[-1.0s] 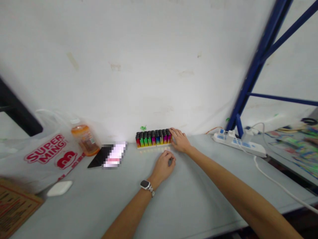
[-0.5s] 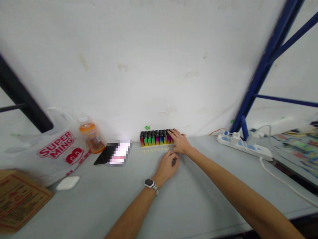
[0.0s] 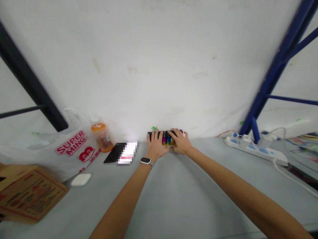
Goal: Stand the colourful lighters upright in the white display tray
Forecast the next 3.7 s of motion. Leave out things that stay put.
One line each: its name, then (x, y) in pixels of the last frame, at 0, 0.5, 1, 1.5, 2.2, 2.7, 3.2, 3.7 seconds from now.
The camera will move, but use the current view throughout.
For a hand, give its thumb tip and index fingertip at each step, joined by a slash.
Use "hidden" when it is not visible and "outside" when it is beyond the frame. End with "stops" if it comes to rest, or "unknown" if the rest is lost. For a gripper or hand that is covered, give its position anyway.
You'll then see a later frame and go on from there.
white tray of colourful lighters: (173, 138) (173, 138) (173, 138) (173, 138) (173, 138) (173, 138) (175, 140) (178, 146)
left hand: (167, 146)/(164, 132) (167, 147)/(164, 133) (167, 147)/(164, 133) (167, 147)/(164, 133) (163, 152)/(164, 149) (164, 156)/(165, 156) (164, 156)/(165, 156) (169, 158)/(165, 148)
right hand: (174, 147)/(168, 132) (171, 147)/(166, 133) (170, 148)/(167, 133) (171, 149)/(167, 133) (179, 147)/(184, 136) (177, 146)/(181, 137) (178, 149)/(183, 141) (181, 158)/(186, 143)

